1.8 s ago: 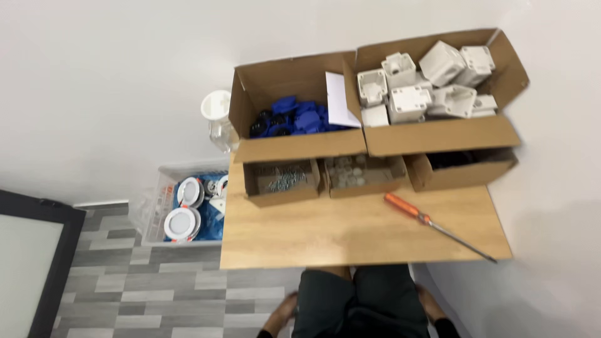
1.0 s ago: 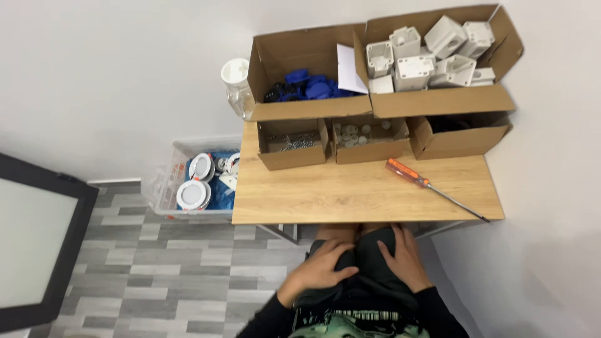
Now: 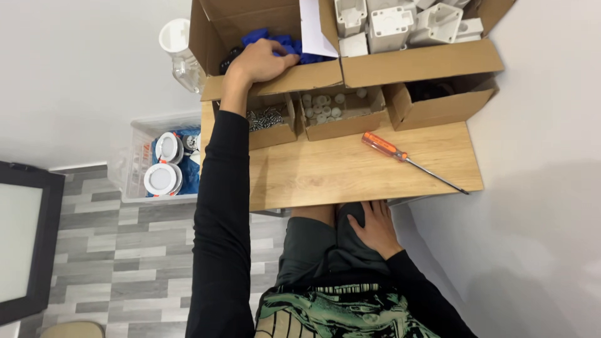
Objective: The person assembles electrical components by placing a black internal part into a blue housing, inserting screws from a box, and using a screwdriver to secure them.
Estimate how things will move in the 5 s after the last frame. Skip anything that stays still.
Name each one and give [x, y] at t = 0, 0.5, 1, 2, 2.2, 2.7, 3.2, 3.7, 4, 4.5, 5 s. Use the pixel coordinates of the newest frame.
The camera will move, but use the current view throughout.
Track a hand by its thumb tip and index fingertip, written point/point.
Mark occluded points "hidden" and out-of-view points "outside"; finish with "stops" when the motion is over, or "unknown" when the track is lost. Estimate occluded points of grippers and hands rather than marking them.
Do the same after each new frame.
blue socket cover with black insert: [281, 53] [254, 19] [301, 175] [329, 178] [334, 178] stops
black square gasket: hidden hidden hidden hidden hidden [411, 119] [344, 167] [337, 172] stops
left hand: [298, 56]/[291, 56] [242, 31]/[242, 17] [309, 196]/[311, 160] [339, 196]/[334, 160] [339, 192]/[335, 160] [344, 195]/[337, 163] [336, 189]/[335, 177] [328, 183]/[331, 183] stops
right hand: [351, 217]/[360, 191] [362, 230]/[348, 217] [427, 101]/[436, 93] [423, 85]/[427, 84] [430, 87]/[435, 90] [424, 117]/[432, 111] [356, 169]/[359, 158] [353, 179]/[349, 172] [351, 181]/[349, 177] [351, 183]/[349, 180] [352, 184]/[351, 182]

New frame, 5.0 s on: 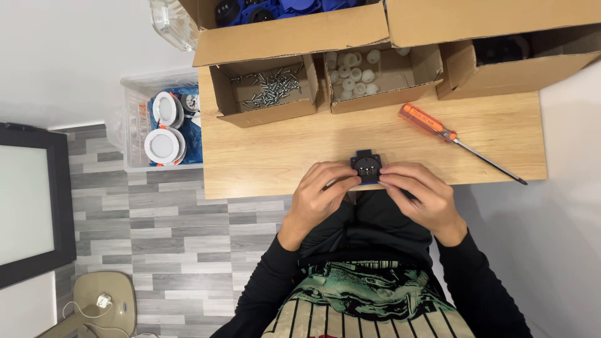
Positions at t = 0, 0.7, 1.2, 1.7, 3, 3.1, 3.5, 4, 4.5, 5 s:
blue socket cover with black insert: [366, 168] [366, 170] [366, 172] [366, 176] [361, 174] [361, 173] [363, 175] [365, 164] [371, 148] [366, 149]
black square gasket: [366, 165] [366, 168] [366, 170] [366, 175] [362, 176] [362, 176] [363, 178] [365, 166] [372, 150] [367, 151]
left hand: [356, 177]/[360, 179] [355, 178]/[359, 177] [356, 183]/[357, 179] [355, 193]/[357, 189] [366, 193]/[353, 151] [366, 192]/[354, 151] [366, 192]/[355, 152] [371, 179]/[362, 135] [372, 168]/[360, 127] [350, 148]/[349, 147]
right hand: [383, 178]/[383, 176] [379, 177]/[378, 175] [380, 180]/[378, 177] [380, 186]/[377, 184] [379, 184]/[374, 185] [379, 184]/[374, 187] [389, 164]/[382, 160] [377, 154]/[376, 149] [384, 142]/[385, 136] [380, 144]/[378, 135]

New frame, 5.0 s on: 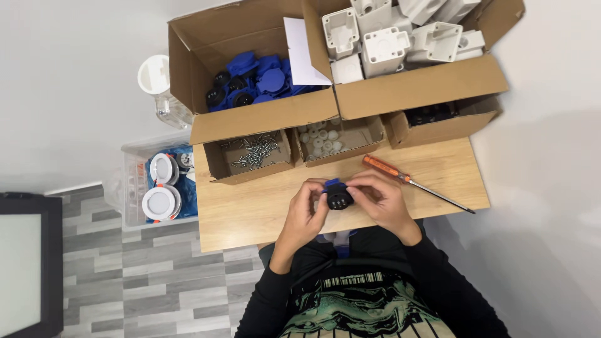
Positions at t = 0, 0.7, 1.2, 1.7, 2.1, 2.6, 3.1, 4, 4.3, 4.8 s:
blue socket cover with black insert: [337, 194] [320, 190] [311, 195] [303, 215] [309, 217] [342, 202] [343, 204] [341, 203] [341, 205] [332, 207]
black square gasket: [338, 196] [323, 191] [313, 194] [307, 215] hidden hidden hidden hidden hidden hidden
white plastic socket housing: [436, 42] [437, 43] [394, 164] [349, 201] [343, 203] [352, 205] [346, 204] [342, 204] [341, 207] [332, 208]
left hand: [324, 194]/[324, 194] [310, 192]/[307, 190] [323, 218]/[303, 183] [318, 235]/[290, 201] [324, 238]/[305, 207] [351, 224]/[343, 191] [352, 223]/[344, 190] [355, 217]/[346, 197] [352, 218]/[346, 200] [315, 207]/[322, 198]
right hand: [348, 190]/[344, 183] [431, 63]/[432, 16] [401, 176]/[405, 150] [337, 207]/[347, 183] [342, 232]/[343, 180] [343, 221]/[344, 184] [338, 224]/[343, 185] [346, 222]/[342, 184] [345, 195]/[327, 160] [301, 138]/[313, 139]

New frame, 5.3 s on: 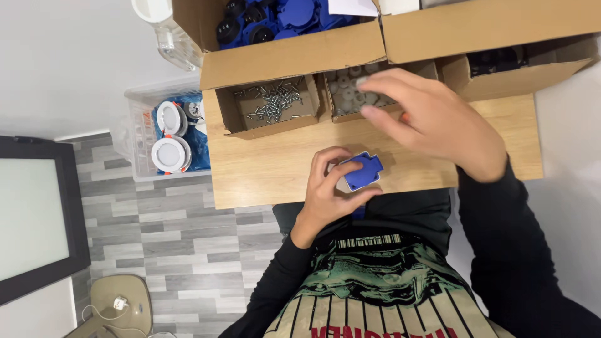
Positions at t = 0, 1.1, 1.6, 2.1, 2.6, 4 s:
blue socket cover with black insert: [362, 171] [355, 166] [358, 171] [359, 180] [373, 194] [365, 167]
orange-handled screwdriver: [455, 143] [455, 143] [455, 143] [455, 143] [455, 143] [434, 115]
left hand: [380, 187]/[360, 164] [370, 180]/[360, 159] [373, 186]/[363, 166] [377, 194]/[363, 177] [385, 200]/[384, 198] [375, 183]/[366, 164]
right hand: [372, 112]/[360, 91] [388, 177]/[388, 169] [384, 177]/[384, 169] [382, 179]/[386, 170] [408, 173]/[390, 177] [477, 129]/[464, 96]

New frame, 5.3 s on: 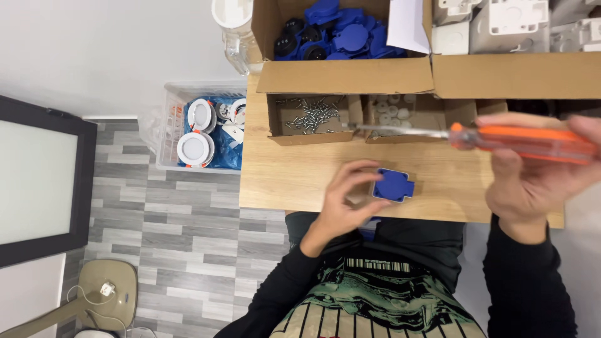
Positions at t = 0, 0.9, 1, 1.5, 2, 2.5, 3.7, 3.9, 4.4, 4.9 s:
orange-handled screwdriver: [460, 136] [496, 184] [496, 184] [498, 186] [506, 174] [529, 182] [474, 182] [468, 188] [466, 185] [466, 195]
small metal screw: [348, 126] [371, 180] [372, 180] [375, 184] [387, 193] [416, 196] [431, 195] stops
left hand: [387, 204]/[380, 177] [367, 186]/[364, 181] [366, 186]/[361, 181] [372, 190]/[369, 186] [383, 194]/[385, 198] [400, 209]/[410, 191] stops
right hand: [507, 142]/[565, 120] [577, 201]/[548, 172] [580, 199]/[549, 174] [580, 203]/[547, 171] [581, 163]/[578, 146] outside/[570, 146] [485, 191]/[531, 140] [490, 197]/[508, 154] [427, 190]/[478, 140] [485, 213]/[476, 175]

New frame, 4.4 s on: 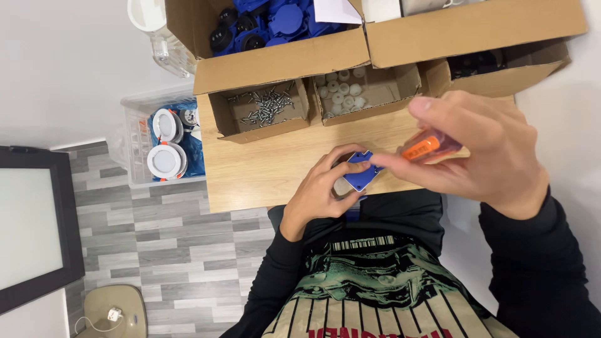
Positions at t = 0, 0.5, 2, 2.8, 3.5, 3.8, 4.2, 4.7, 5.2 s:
orange-handled screwdriver: [409, 153] [409, 164] [408, 169] [409, 162] [407, 167] [407, 165] [417, 184] [403, 171] [402, 174]
right hand: [375, 164]/[411, 105] [432, 178]/[411, 142] [365, 188]/[424, 141] [378, 177]/[415, 125] [396, 194]/[409, 145] [361, 182]/[413, 134] [434, 196]/[395, 177] [361, 191]/[395, 141] [413, 196]/[397, 163]

